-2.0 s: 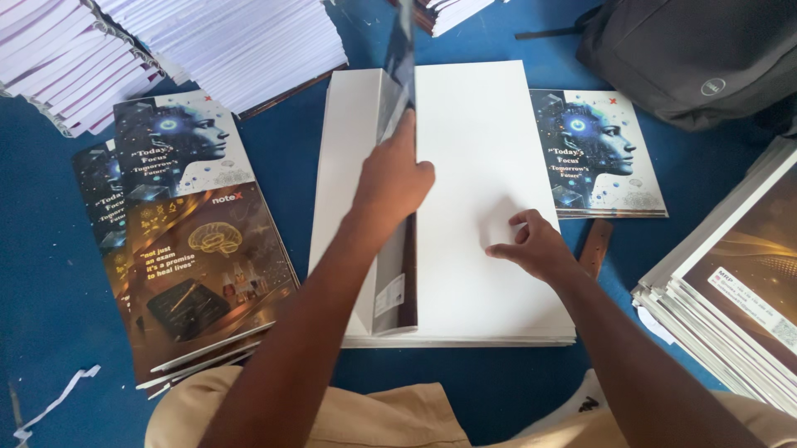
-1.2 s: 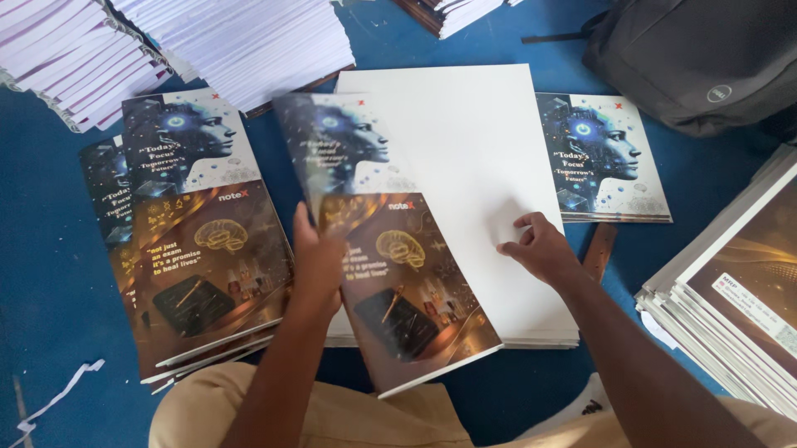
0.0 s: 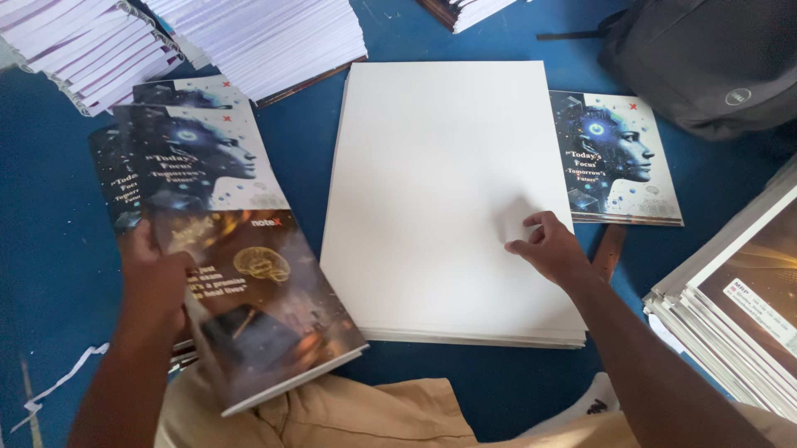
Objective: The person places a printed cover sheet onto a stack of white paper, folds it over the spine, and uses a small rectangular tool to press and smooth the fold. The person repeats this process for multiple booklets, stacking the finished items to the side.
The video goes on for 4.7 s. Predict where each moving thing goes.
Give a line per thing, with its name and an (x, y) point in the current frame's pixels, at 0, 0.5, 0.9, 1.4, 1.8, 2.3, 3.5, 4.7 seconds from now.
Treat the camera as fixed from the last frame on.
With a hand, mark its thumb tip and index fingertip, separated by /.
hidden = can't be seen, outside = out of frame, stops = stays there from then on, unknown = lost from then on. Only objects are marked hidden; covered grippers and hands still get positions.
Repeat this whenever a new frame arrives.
folded printed cover sheet: (230, 239) (209, 201) (208, 189) stops
printed cover sheet with white back: (450, 194) (450, 194) (450, 194) (450, 194) (450, 194) (450, 194) (460, 184) (467, 177)
left hand: (195, 256)/(164, 211) (174, 206)/(140, 178) (164, 194)/(138, 173) (165, 203)/(151, 191) (217, 185)/(200, 164) (351, 222)/(331, 191) (367, 240)/(335, 200) (323, 221)/(324, 196)
right hand: (508, 247)/(529, 227) (509, 246)/(531, 225) (508, 249)/(532, 224) (508, 251)/(533, 225) (508, 251)/(532, 226) (508, 250)/(531, 226) (543, 236)/(592, 216) (585, 219)/(595, 218)

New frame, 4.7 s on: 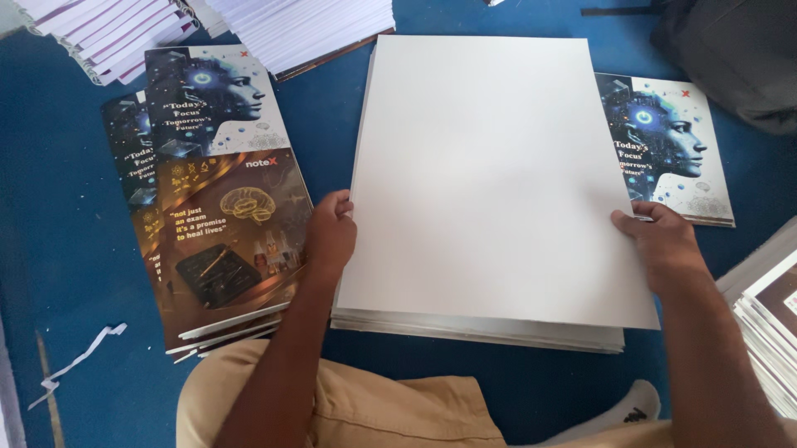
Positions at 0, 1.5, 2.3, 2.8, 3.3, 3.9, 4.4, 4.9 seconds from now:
printed cover sheet with white back: (489, 172) (527, 183) (532, 180) (532, 185) (542, 180) (532, 175) (506, 167) (493, 163)
left hand: (344, 215)/(345, 190) (393, 212)/(387, 198) (425, 218)/(419, 204) (428, 219)/(423, 203) (431, 221)/(424, 207) (432, 224)/(426, 220) (430, 221)/(425, 199) (431, 211)/(434, 220)
right hand: (612, 215)/(624, 214) (667, 190)/(668, 199) (622, 181)/(609, 165) (570, 193)/(609, 153) (530, 201)/(572, 153) (507, 206)/(545, 155) (475, 215)/(511, 161) (460, 209)/(497, 159)

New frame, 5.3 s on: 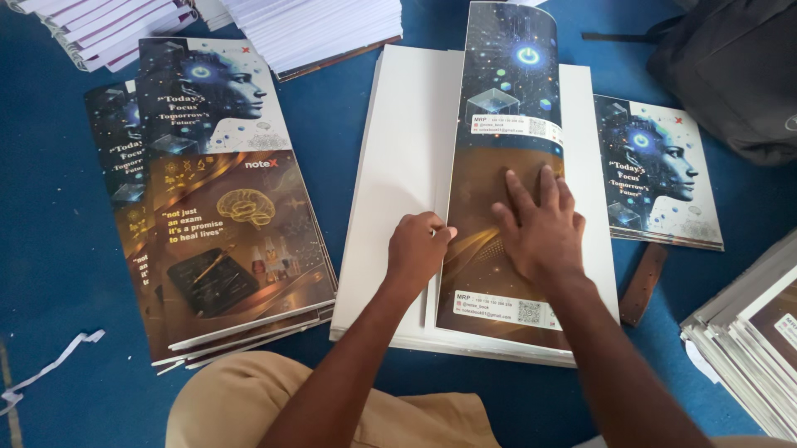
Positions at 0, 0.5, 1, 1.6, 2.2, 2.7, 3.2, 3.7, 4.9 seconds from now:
left hand: (453, 230)/(442, 236) (453, 235)/(436, 220) (447, 236)/(437, 228) (446, 238)/(440, 231) (444, 239)/(444, 213) (470, 248)/(457, 223) (485, 222)/(473, 174) (495, 215)/(468, 178) (499, 213)/(476, 170)
right hand: (495, 209)/(511, 171) (520, 208)/(554, 163) (512, 211)/(544, 165) (509, 214)/(541, 168) (507, 217)/(537, 171) (505, 216)/(533, 173) (503, 217)/(529, 178) (499, 218)/(523, 181) (533, 223)/(533, 197)

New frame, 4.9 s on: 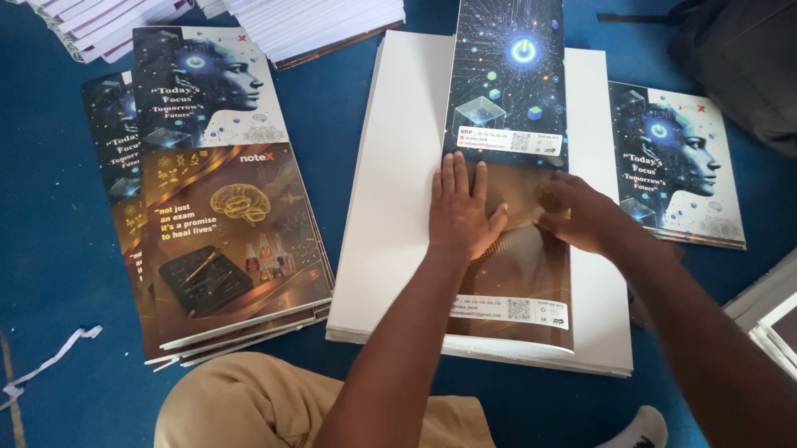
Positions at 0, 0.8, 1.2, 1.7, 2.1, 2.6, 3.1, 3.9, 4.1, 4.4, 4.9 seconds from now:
small brown rectangular creasing tool: (640, 311) (651, 301) (652, 301) (662, 287) (675, 246) (664, 229) (609, 229) (579, 223) (573, 216) (565, 195) (563, 168)
right hand: (538, 218)/(539, 190) (655, 282)/(637, 269) (651, 292)/(647, 282) (666, 293)/(668, 282) (674, 264)/(669, 251) (681, 228)/(660, 226) (611, 249)/(609, 215) (591, 249)/(577, 218) (581, 245)/(561, 214) (576, 220)/(557, 198) (572, 197)/(557, 178)

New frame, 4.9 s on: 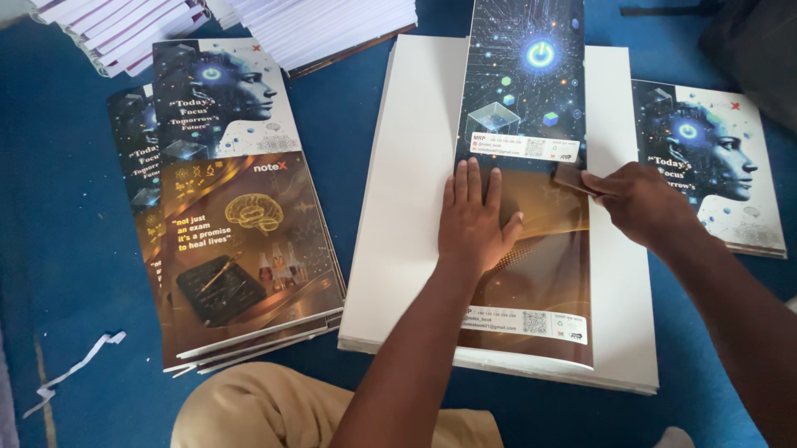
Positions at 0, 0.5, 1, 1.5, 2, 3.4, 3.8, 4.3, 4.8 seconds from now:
printed cover sheet with white back: (523, 173) (521, 173) (520, 172) (517, 173) (513, 172) (506, 167) stops
small brown rectangular creasing tool: (579, 183) (576, 159) (574, 144) (567, 128) (564, 119) (553, 82) (553, 71) (556, 62) (552, 84)
left hand: (517, 215)/(493, 167) (516, 214)/(492, 167) (515, 213)/(490, 167) (512, 212)/(487, 166) (509, 212)/(485, 165) (502, 208)/(477, 163) stops
right hand: (598, 200)/(581, 179) (591, 175)/(580, 154) (588, 160)/(580, 142) (584, 146)/(575, 128) (576, 133)/(571, 120) (570, 97)/(567, 85) (568, 83)/(568, 74) (569, 74)/(567, 64) (576, 88)/(567, 87)

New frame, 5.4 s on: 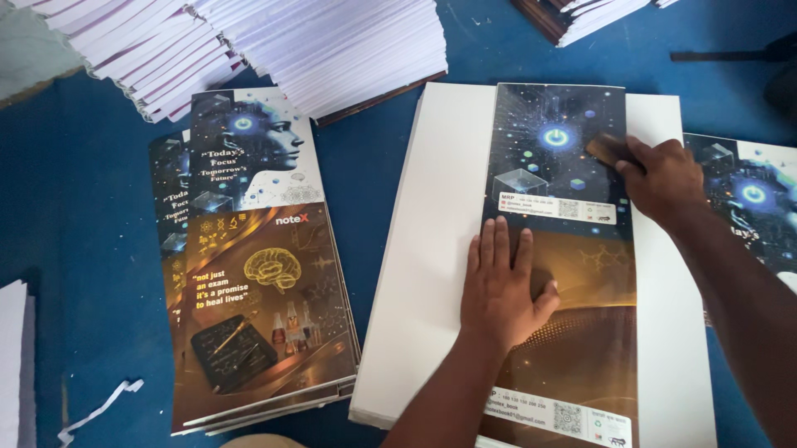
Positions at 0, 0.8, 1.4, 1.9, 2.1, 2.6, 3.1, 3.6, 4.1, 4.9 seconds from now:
small brown rectangular creasing tool: (613, 153) (618, 177) (617, 189) (618, 210) (616, 219) (618, 242) (622, 264) (624, 282) (621, 305) (618, 355)
left hand: (551, 284)/(523, 229) (555, 284)/(526, 227) (558, 283)/(529, 227) (564, 282)/(529, 228) stops
right hand: (621, 167)/(630, 139) (623, 191)/(633, 162) (625, 203)/(634, 174) (626, 225)/(631, 195) (627, 233)/(633, 203) (629, 257)/(633, 226) (634, 281)/(637, 249) (635, 298)/(636, 267) (633, 323)/(630, 289) (634, 369)/(618, 334)

